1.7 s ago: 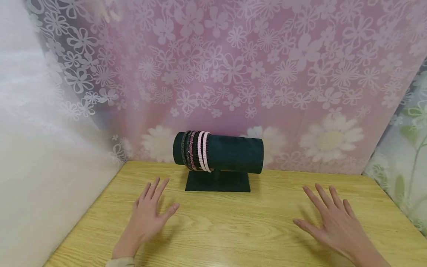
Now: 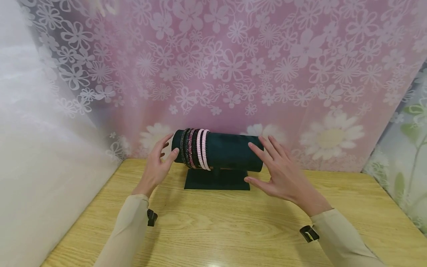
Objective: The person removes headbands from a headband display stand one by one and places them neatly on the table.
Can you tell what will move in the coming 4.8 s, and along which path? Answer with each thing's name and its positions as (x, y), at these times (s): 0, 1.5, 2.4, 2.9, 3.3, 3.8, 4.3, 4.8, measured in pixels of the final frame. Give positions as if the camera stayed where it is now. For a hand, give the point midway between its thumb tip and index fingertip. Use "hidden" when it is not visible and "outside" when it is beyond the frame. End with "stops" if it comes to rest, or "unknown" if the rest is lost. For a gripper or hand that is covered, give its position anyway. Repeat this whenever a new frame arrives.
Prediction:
light pink headband: (204, 149) (204, 149) (204, 150) (207, 150) (211, 150) (217, 151) (224, 151) (224, 152)
left hand: (181, 141) (185, 136) stops
right hand: (252, 162) (221, 146) (207, 143) (210, 146) (213, 147) (219, 147) (226, 148) (226, 147)

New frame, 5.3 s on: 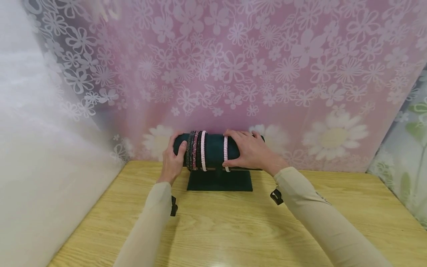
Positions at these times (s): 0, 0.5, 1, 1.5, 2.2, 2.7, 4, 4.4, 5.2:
light pink headband: (225, 153) (232, 153) (237, 153) (241, 153) (246, 153) (250, 152) (258, 152) stops
right hand: (228, 149) (234, 149) (239, 150) (243, 150) (248, 150) (252, 150) (259, 150) (261, 150) (263, 154)

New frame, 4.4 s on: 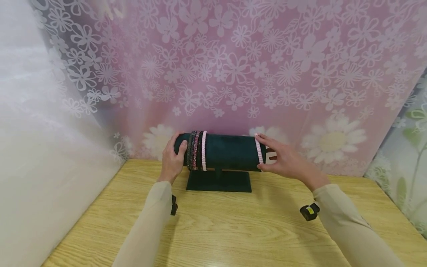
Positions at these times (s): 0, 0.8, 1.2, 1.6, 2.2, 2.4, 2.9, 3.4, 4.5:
light pink headband: (260, 152) (260, 151) (262, 150) (263, 149) (266, 148) (268, 148) (275, 152) (284, 161) (304, 179)
right hand: (261, 151) (263, 156) (266, 157) (268, 156) (271, 158) (274, 158) (282, 164) (292, 172) (313, 190)

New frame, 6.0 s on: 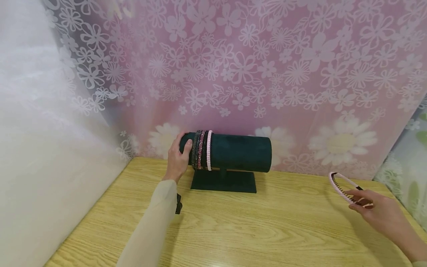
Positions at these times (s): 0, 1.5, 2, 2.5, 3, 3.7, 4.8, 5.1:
light pink headband: (348, 191) (359, 197) stops
right hand: (351, 201) (366, 208) (367, 209) (368, 197) (358, 187) (331, 171) (294, 161) (284, 158)

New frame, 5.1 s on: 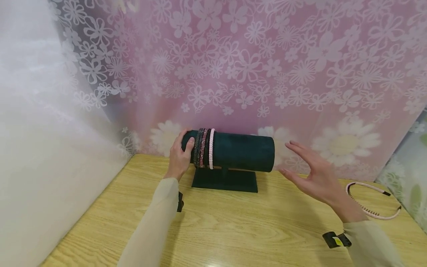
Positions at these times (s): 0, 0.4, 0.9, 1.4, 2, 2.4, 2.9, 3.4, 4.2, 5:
right hand: (287, 158) (275, 150) (264, 145) (248, 142) (236, 140) (227, 140) (221, 140) (217, 140) (216, 141) (223, 140)

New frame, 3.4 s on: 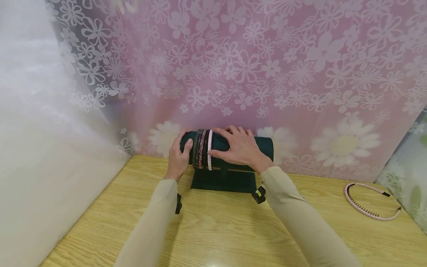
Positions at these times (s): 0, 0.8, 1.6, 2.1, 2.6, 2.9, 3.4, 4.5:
light pink headband: (209, 149) (210, 151) (218, 151) (222, 153) (226, 153) (229, 153) (230, 153) (234, 154)
right hand: (216, 141) (215, 142) (222, 141) (226, 143) (229, 142) (232, 142) (234, 142) (237, 143)

